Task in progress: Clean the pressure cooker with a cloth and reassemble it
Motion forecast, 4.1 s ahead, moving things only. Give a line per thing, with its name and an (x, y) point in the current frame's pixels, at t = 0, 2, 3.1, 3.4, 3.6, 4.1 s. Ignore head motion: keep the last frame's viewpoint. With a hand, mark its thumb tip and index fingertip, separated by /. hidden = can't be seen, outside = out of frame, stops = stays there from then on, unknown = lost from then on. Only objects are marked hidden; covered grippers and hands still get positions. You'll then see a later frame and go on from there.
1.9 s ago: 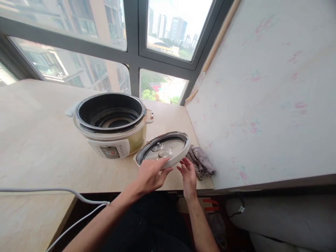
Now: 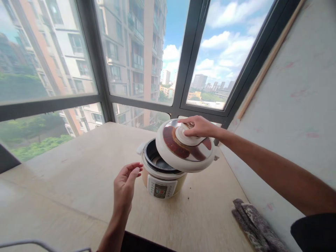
white and maroon pressure cooker lid: (185, 144) (166, 154) stops
right hand: (184, 134)/(177, 123) (165, 145)/(157, 139) (165, 143)/(158, 137) (164, 141)/(162, 136) (161, 140)/(164, 138) (159, 141)/(163, 139)

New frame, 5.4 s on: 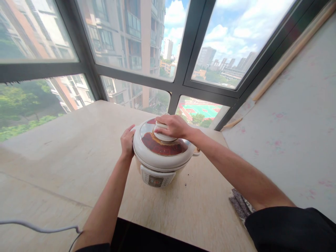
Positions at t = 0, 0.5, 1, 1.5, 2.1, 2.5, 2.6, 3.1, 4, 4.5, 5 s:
white and maroon pressure cooker lid: (163, 143) (163, 142) (164, 142) (163, 142) (165, 140) (173, 142) (178, 143) (218, 161) (246, 169) (251, 169) (255, 171)
white and gold pressure cooker body: (161, 169) (161, 169) (161, 169) (161, 169) (164, 164) (172, 164) (177, 165) (219, 180) (238, 189) (236, 190) (235, 186)
left hand: (136, 131)/(136, 126) (136, 131)/(136, 126) (136, 130)/(136, 126) (136, 130)/(136, 126) (135, 132)/(134, 130) (133, 131)/(137, 131) (138, 133)/(142, 132) (189, 142)/(189, 142) (216, 154)/(202, 147) (215, 154)/(200, 146) (176, 160)/(177, 161)
right hand: (155, 130)/(156, 126) (155, 130)/(159, 128) (156, 130)/(157, 127) (156, 132)/(154, 125) (197, 143)/(197, 140) (208, 144)/(206, 141) (214, 146)/(211, 143) (262, 162)/(258, 160) (291, 174)/(285, 171) (292, 194)/(292, 184) unknown

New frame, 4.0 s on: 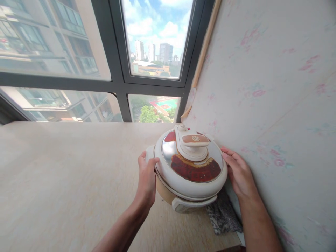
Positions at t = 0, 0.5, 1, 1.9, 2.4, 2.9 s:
left hand: (156, 157)/(147, 151) (157, 157)/(148, 150) (121, 178)/(128, 176) (109, 193)/(115, 190) stops
right hand: (222, 154)/(221, 150) (219, 177)/(222, 165) unknown

